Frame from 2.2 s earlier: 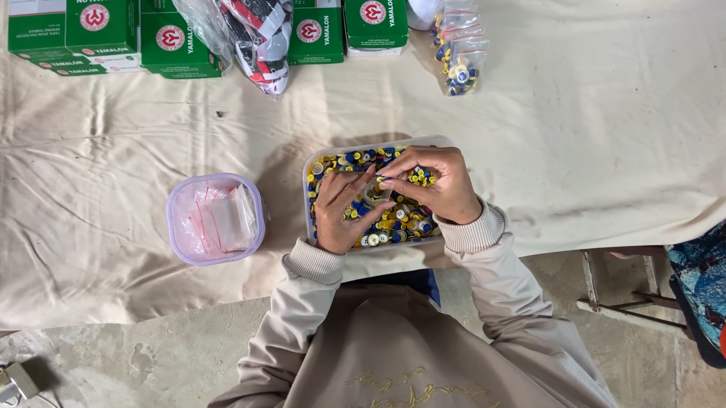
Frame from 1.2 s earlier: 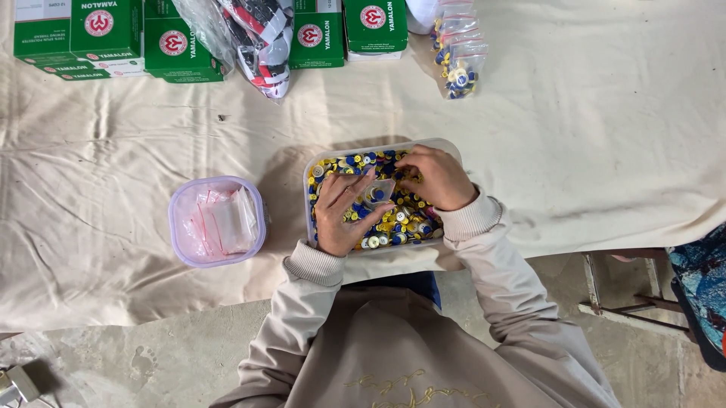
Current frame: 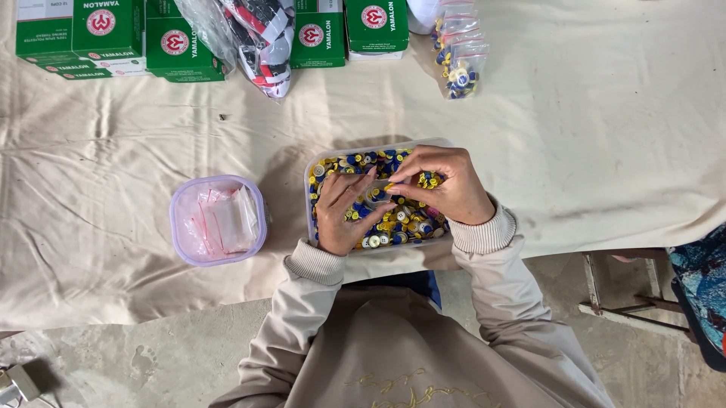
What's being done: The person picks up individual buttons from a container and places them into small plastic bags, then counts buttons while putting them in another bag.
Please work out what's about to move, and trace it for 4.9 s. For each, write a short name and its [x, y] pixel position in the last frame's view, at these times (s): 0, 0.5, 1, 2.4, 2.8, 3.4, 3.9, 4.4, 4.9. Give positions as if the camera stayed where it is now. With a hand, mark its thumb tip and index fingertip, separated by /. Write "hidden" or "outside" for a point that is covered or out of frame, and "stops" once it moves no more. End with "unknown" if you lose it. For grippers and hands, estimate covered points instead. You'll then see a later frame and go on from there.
small clear zip bag: [374, 195] [376, 193] [376, 193] [373, 194] [388, 198] [389, 184] [433, 152] [466, 88] [468, 81]
left hand: [389, 199]/[374, 173] [389, 199]/[374, 172] [388, 198]/[375, 172] [390, 202]/[366, 162] [390, 207]/[394, 194] [385, 179]/[397, 179] [364, 178]/[370, 157] [298, 211]/[297, 195] [202, 227]/[197, 211]
right hand: [390, 187]/[390, 179] [399, 164]/[396, 153] [407, 176]/[407, 170] [374, 211]/[385, 194] [395, 191]/[389, 190] [401, 169]/[393, 155] [445, 137]/[444, 139] [477, 80]/[483, 79] [439, 88]/[485, 62]

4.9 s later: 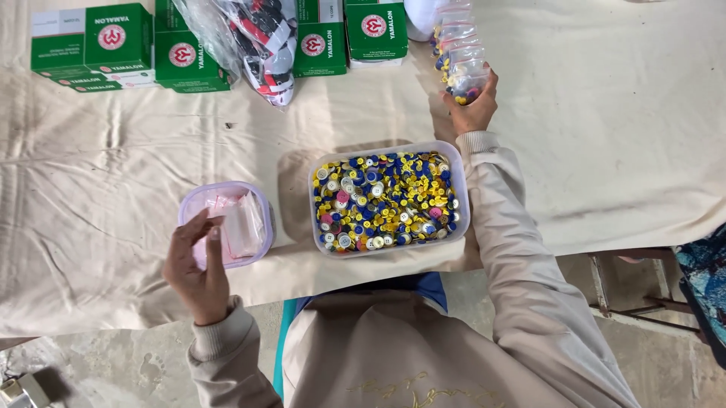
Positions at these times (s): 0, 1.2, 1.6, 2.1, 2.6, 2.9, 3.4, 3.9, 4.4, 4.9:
small clear zip bag: hidden [261, 201] [384, 212] [373, 209] [386, 250] [392, 239] [361, 212] [363, 190] [377, 205] [389, 221]
left hand: [211, 229]/[206, 214] [245, 218]/[248, 216] [368, 221]/[365, 203] [367, 222]/[361, 221] [389, 240]/[376, 247] [389, 234]/[386, 237] [386, 232]/[384, 234] [365, 215]/[366, 222] [340, 214]/[344, 208] [348, 228]/[351, 212]
right hand: [440, 92]/[484, 65] [473, 130]/[498, 111] [392, 206]/[390, 200] [398, 204]/[411, 184] [387, 235]/[380, 218] [383, 226]/[393, 211] [384, 228]/[382, 226] [386, 209]/[382, 220] [391, 215]/[395, 222] [407, 230]/[409, 224]

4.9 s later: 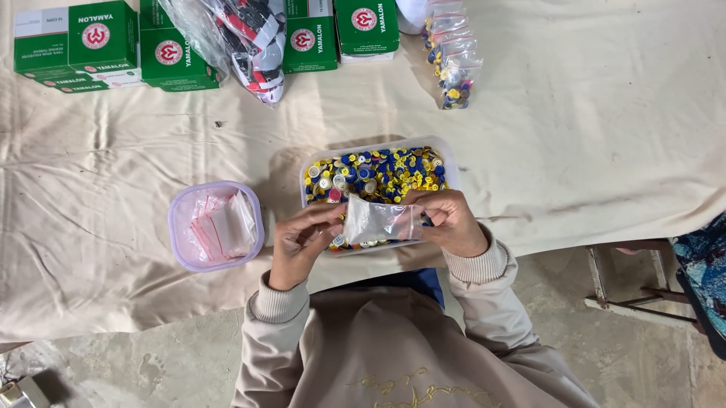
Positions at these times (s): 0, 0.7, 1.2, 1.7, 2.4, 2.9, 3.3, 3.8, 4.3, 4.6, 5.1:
small clear zip bag: [381, 221] [375, 199] [366, 197] stops
left hand: [341, 229]/[343, 213] [351, 212]/[336, 186] [386, 211]/[380, 190] [384, 207]/[364, 183] stops
right hand: [400, 230]/[402, 224] [392, 214]/[392, 202] [374, 201]/[387, 198] [399, 207]/[400, 196] [401, 192]/[394, 184] [387, 197]/[382, 191] [385, 194]/[377, 187] [369, 181]/[366, 174] [401, 200]/[402, 190] [395, 199]/[396, 192] [392, 198]/[394, 191]

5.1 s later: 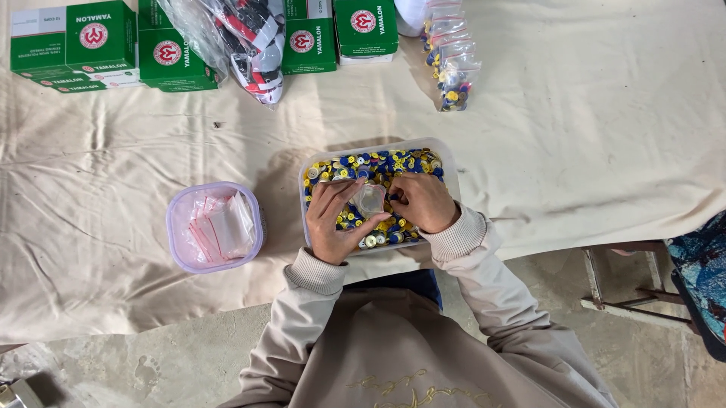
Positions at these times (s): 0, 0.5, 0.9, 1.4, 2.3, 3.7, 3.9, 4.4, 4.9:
pinch of blue and yellow buttons: hidden [405, 181] [383, 194] hidden hidden hidden hidden hidden hidden
right hand: [390, 198]/[392, 191] [402, 190]/[398, 177] [382, 202]/[375, 186] [372, 192]/[371, 185] [389, 208]/[389, 205] [370, 193]/[365, 184] [383, 185]/[379, 180] [401, 192]/[399, 181] [401, 181]/[403, 172]

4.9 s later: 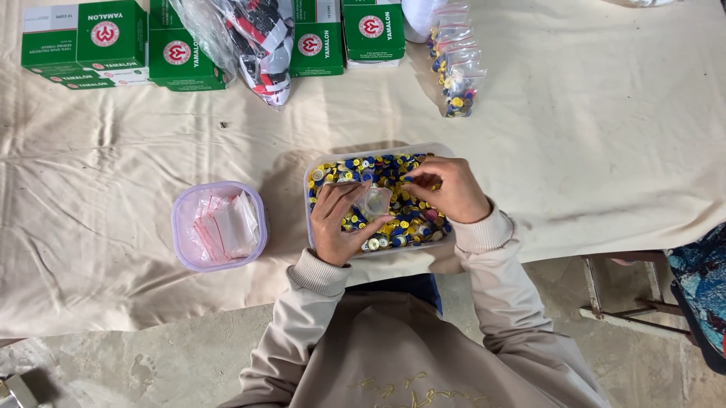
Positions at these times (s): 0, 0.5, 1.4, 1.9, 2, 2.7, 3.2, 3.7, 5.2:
small dark blue button: [407, 180] [386, 195] hidden hidden hidden hidden hidden hidden hidden
small yellow button: hidden hidden hidden hidden hidden hidden [401, 185] [384, 191] hidden
right hand: [406, 184]/[407, 176] [389, 200]/[381, 188] [388, 197]/[387, 188] [381, 196]/[379, 189] [385, 195]/[381, 178] [400, 201]/[401, 196] [405, 184]/[403, 178] [382, 195]/[382, 187] [402, 204]/[399, 192]

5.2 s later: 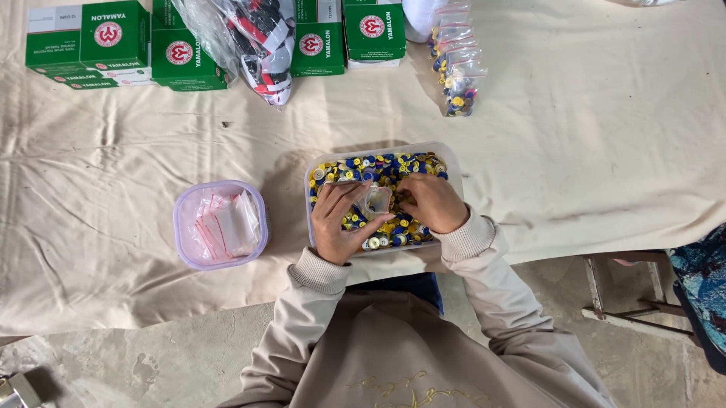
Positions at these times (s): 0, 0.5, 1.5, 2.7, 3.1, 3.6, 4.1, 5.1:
small yellow button: hidden [402, 188] [384, 189] hidden hidden hidden hidden hidden
blue button: hidden hidden hidden hidden [402, 180] [381, 191] [384, 187] hidden
right hand: [403, 203]/[400, 191] [404, 188]/[401, 185] [383, 193]/[384, 186] [401, 193]/[402, 190] [408, 184]/[403, 174] [384, 191]/[385, 181] [387, 188]/[387, 182] [410, 183]/[406, 173]

